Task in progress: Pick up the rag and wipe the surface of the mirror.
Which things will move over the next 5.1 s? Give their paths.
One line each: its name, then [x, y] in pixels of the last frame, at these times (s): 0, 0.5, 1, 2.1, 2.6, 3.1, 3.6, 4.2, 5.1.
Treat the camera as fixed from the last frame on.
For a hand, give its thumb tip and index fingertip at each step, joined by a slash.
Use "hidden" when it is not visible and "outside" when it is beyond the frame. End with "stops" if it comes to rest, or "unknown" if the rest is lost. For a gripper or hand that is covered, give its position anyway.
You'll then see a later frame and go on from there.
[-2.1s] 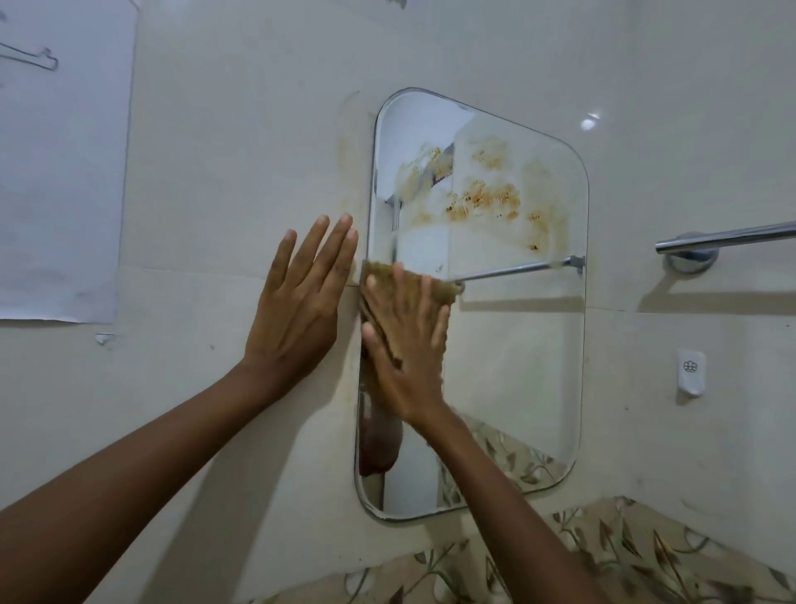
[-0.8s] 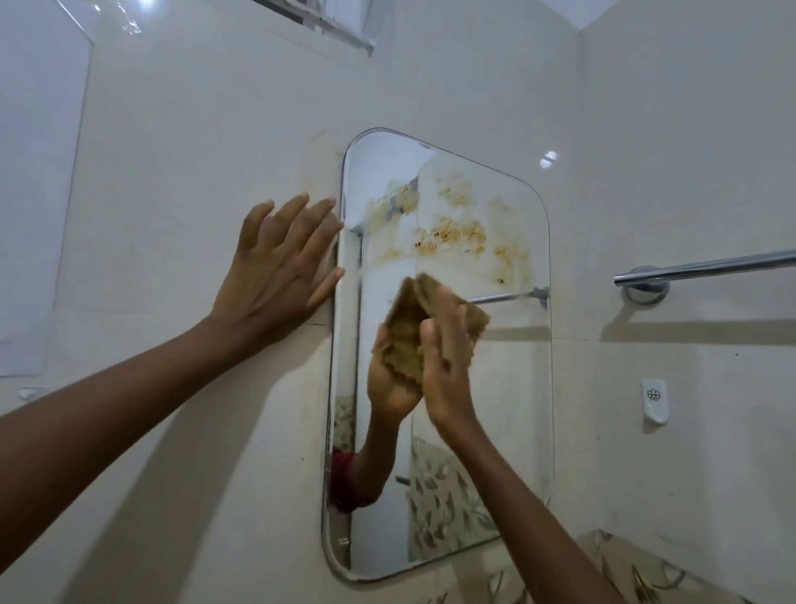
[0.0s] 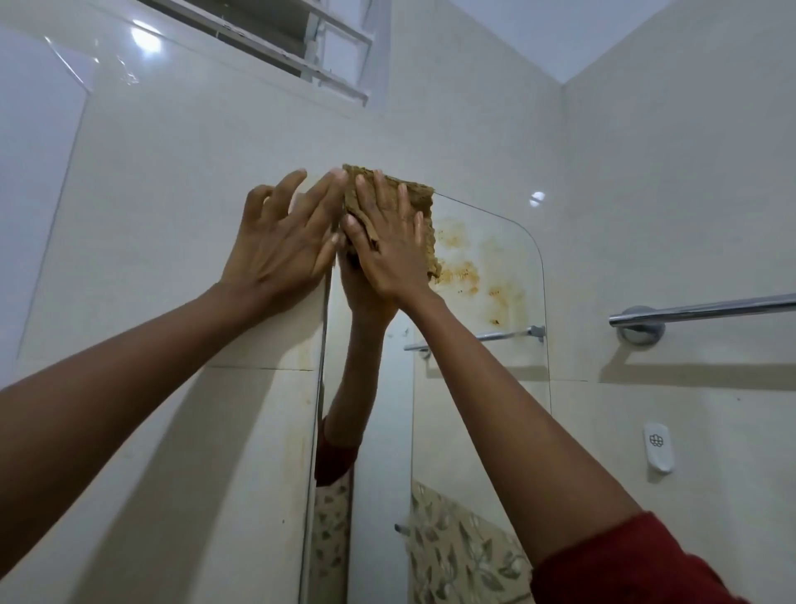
brown cloth rag: [392, 218] [531, 258] [519, 315] [410, 386] [543, 390] [427, 366] [373, 548] [537, 406] [374, 291]
left hand: [331, 229]/[333, 176] [334, 239]/[336, 198] [334, 240]/[336, 197] [331, 243]/[336, 213] [332, 242]/[336, 213] [330, 242]/[337, 213] [332, 242]/[337, 215] [330, 244]/[336, 213] [311, 210]/[328, 183]
right hand: [352, 218]/[363, 176] [505, 256]/[528, 234] [497, 300]/[525, 286] [393, 414]/[389, 363] [526, 390]/[544, 363] [390, 365]/[418, 320] outside/[332, 559] [520, 390]/[549, 380] [329, 296]/[329, 252]

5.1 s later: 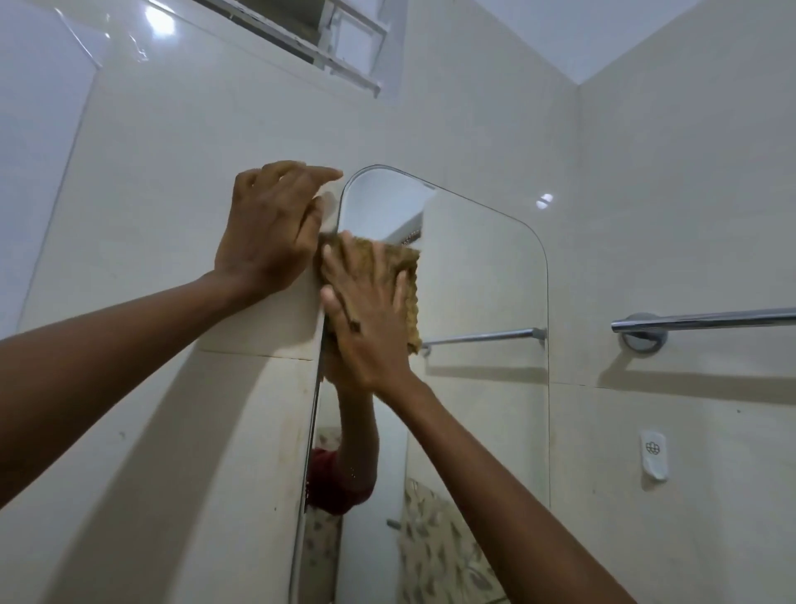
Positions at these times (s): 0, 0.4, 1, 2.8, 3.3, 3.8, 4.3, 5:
brown cloth rag: [377, 284] [343, 531] [415, 603] [390, 203] [412, 573] [503, 233] [387, 399] [383, 555]
left hand: [317, 199]/[335, 173] [319, 215]/[342, 208] [323, 222]/[341, 209] [312, 220]/[341, 189] [330, 223]/[342, 215] [329, 226]/[341, 217] stops
right hand: [331, 287]/[333, 242] [291, 566]/[276, 486] [386, 540]/[398, 561] [420, 222]/[395, 198] [394, 506]/[384, 500] [521, 230]/[513, 213] [402, 414]/[394, 386] [398, 582]/[391, 533]

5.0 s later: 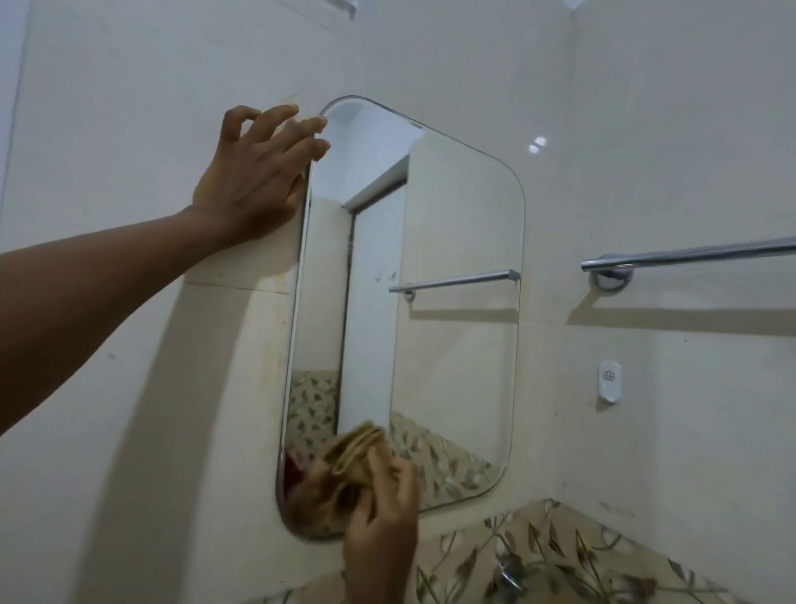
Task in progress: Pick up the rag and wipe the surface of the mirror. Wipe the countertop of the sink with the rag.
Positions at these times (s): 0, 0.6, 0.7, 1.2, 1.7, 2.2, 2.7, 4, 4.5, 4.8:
brown cloth rag: [361, 461] outside outside outside outside outside outside outside [481, 602] [591, 562]
left hand: [294, 161]/[314, 145] outside/[233, 550] outside outside outside outside outside outside outside outside
right hand: [373, 481]/[368, 444] outside outside outside outside outside outside outside [497, 532]/[486, 563] [604, 517]/[574, 523]

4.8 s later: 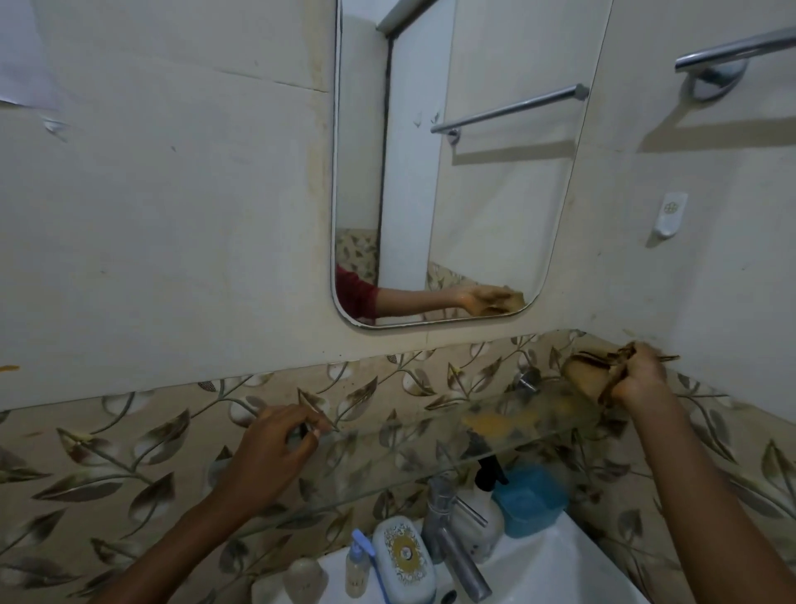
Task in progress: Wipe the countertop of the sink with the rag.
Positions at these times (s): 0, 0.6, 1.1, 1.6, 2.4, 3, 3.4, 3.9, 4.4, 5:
brown cloth rag: [603, 376] [559, 386] [500, 411] [425, 422] [240, 488] [276, 479] [244, 486] [367, 445] [408, 462] [456, 451]
left hand: [319, 430]/[329, 431] [322, 433]/[335, 424] [320, 438]/[332, 444] [281, 448]/[297, 430] [142, 455]/[168, 454] [88, 458]/[120, 443] [128, 448]/[160, 435] [133, 451]/[161, 446] [208, 430]/[234, 429] [306, 412]/[325, 417]
right hand: [625, 342]/[595, 348] [545, 385]/[543, 387] [476, 398]/[469, 406] [392, 428]/[392, 420] [175, 509]/[200, 463] [305, 422]/[306, 402] [183, 517]/[212, 485] [348, 441]/[352, 421] [407, 466]/[393, 442] [457, 457]/[441, 432]

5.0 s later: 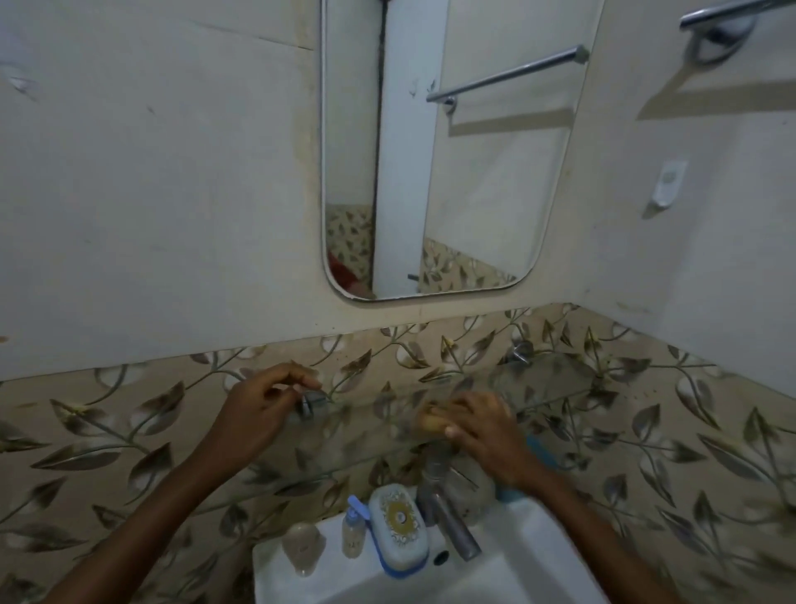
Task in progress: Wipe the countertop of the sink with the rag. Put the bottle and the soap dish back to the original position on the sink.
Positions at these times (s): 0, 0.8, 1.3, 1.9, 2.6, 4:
brown cloth rag: [448, 420] [496, 401] [467, 501] [526, 563] [518, 451] [526, 474]
left hand: [299, 384]/[318, 388] [324, 394]/[345, 389] [432, 498]/[417, 538] [478, 525]/[473, 520] [471, 497]/[480, 504] [311, 545]/[324, 511]
right hand: [448, 425]/[433, 403] [484, 408]/[494, 408] [483, 451]/[456, 457] [555, 531]/[543, 523] [536, 442]/[533, 440] [340, 535]/[357, 501]

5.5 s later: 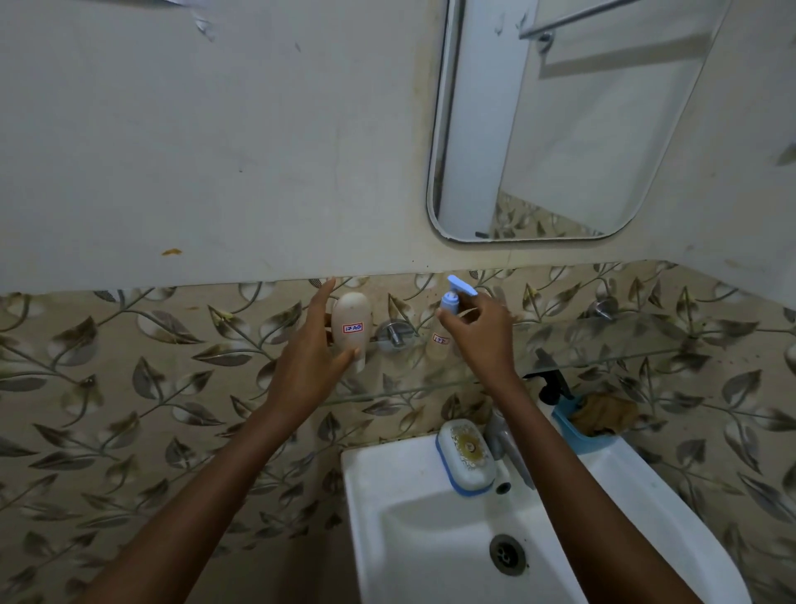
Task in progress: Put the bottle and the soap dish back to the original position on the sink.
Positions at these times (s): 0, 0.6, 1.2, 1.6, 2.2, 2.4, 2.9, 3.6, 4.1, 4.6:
white and blue soap dish: [466, 455] [466, 455] [470, 450] [558, 382] [506, 339] stops
white spray bottle with black trigger: [545, 401] [545, 401] [545, 401] [545, 401] [545, 401] [545, 401] [540, 419] [621, 458] [695, 334] [666, 289]
left hand: [361, 350]/[331, 276] [352, 343]/[317, 286] [344, 355]/[313, 303] [362, 358]/[328, 305] [349, 362]/[304, 306] [327, 348]/[303, 307] [333, 325]/[323, 289] [363, 278]/[374, 254] [362, 282]/[375, 261] [362, 286]/[377, 265]
right hand: [440, 309]/[446, 298] [488, 436]/[487, 440] [453, 478]/[494, 449] [547, 411]/[591, 380] [543, 354]/[591, 337] [588, 414]/[588, 416] [538, 402]/[541, 403] [619, 431]/[636, 436] [716, 290]/[727, 284] [676, 253]/[680, 256]

